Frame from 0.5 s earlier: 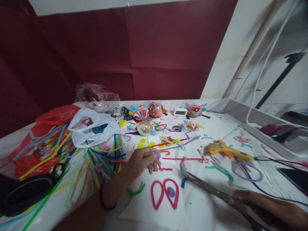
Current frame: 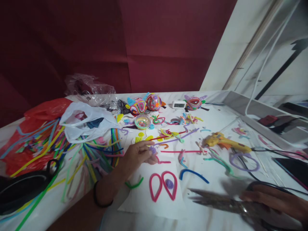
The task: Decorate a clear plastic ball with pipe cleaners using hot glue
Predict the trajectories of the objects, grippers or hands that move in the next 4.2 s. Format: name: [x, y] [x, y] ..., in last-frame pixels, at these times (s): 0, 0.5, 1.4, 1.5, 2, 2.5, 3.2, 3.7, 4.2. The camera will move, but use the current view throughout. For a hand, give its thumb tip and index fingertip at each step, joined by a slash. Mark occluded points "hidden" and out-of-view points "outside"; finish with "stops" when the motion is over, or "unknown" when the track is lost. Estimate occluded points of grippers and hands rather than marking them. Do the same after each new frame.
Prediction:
large black-handled scissors: hidden [248, 188] [231, 180] stops
purple pipe cleaner coil: [153, 151] [155, 152] [159, 161] [160, 162] [162, 164] [161, 164] [163, 162] [163, 164] [163, 166]
left hand: [156, 152]/[155, 145] [159, 154]/[151, 151] [160, 162]/[158, 160] [161, 163]/[159, 161] [161, 164]/[161, 160] [160, 162]/[162, 163] [162, 165]/[163, 164] stops

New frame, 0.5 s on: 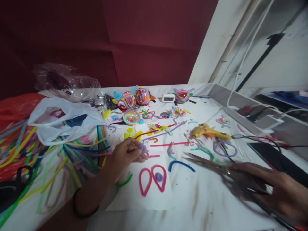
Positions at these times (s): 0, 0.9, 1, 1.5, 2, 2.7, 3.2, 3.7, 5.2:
large black-handled scissors: [227, 172] [213, 167] [215, 169] stops
purple pipe cleaner coil: [143, 148] [147, 157] [148, 158] [150, 160] [150, 159] [151, 157] [151, 159] [151, 161] [148, 157]
left hand: [146, 150]/[139, 148] [148, 157]/[146, 155] [149, 159]/[147, 157] [149, 160]/[149, 156] [148, 158]/[150, 159] [150, 160]/[151, 159] [149, 160]/[149, 160] [150, 161]/[150, 159] [150, 155]/[147, 155]
right hand: [241, 186]/[230, 168] [229, 175]/[217, 163] [221, 173]/[210, 162] [151, 162]/[156, 168] [149, 160]/[157, 167] [151, 159]/[155, 166] [151, 161]/[154, 168] [151, 156]/[157, 164] [207, 131]/[210, 130]

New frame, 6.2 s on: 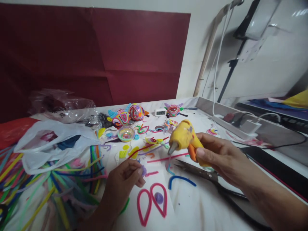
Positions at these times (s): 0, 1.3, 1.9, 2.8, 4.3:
yellow hot glue gun: [187, 137] [176, 158] stops
right hand: [194, 151]/[188, 147] [173, 170]/[173, 161] [172, 171]/[173, 170] [170, 171]/[176, 175] [172, 169]/[183, 181]

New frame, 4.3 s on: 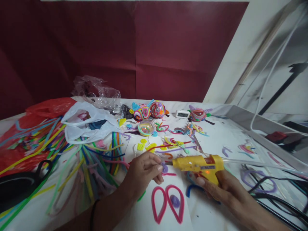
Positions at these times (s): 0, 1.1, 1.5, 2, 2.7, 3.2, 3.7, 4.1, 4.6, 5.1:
yellow hot glue gun: [203, 166] [202, 166] [202, 165] [202, 165] [203, 166] [206, 164] [242, 141] [234, 149] [231, 159] [231, 159]
right hand: [198, 174]/[208, 191] [197, 177]/[208, 192] [197, 175]/[211, 193] [197, 176]/[208, 192] [199, 177]/[209, 192] [200, 176]/[203, 185] [227, 154]/[229, 159] [223, 155]/[234, 161] [217, 158]/[218, 157] [169, 174]/[176, 178]

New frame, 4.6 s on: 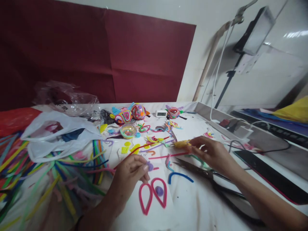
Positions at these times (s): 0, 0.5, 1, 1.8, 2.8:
purple pipe cleaner coil: [150, 166] [150, 165] [150, 165] [153, 174] [152, 177]
left hand: [150, 166]/[146, 165] [151, 166]/[146, 165] [152, 166]/[147, 166] [149, 169]/[150, 173] [153, 176]/[150, 176]
right hand: [187, 147]/[188, 147] [150, 169]/[157, 171] [151, 167]/[154, 171] [151, 171]/[156, 175] [152, 176]/[155, 181]

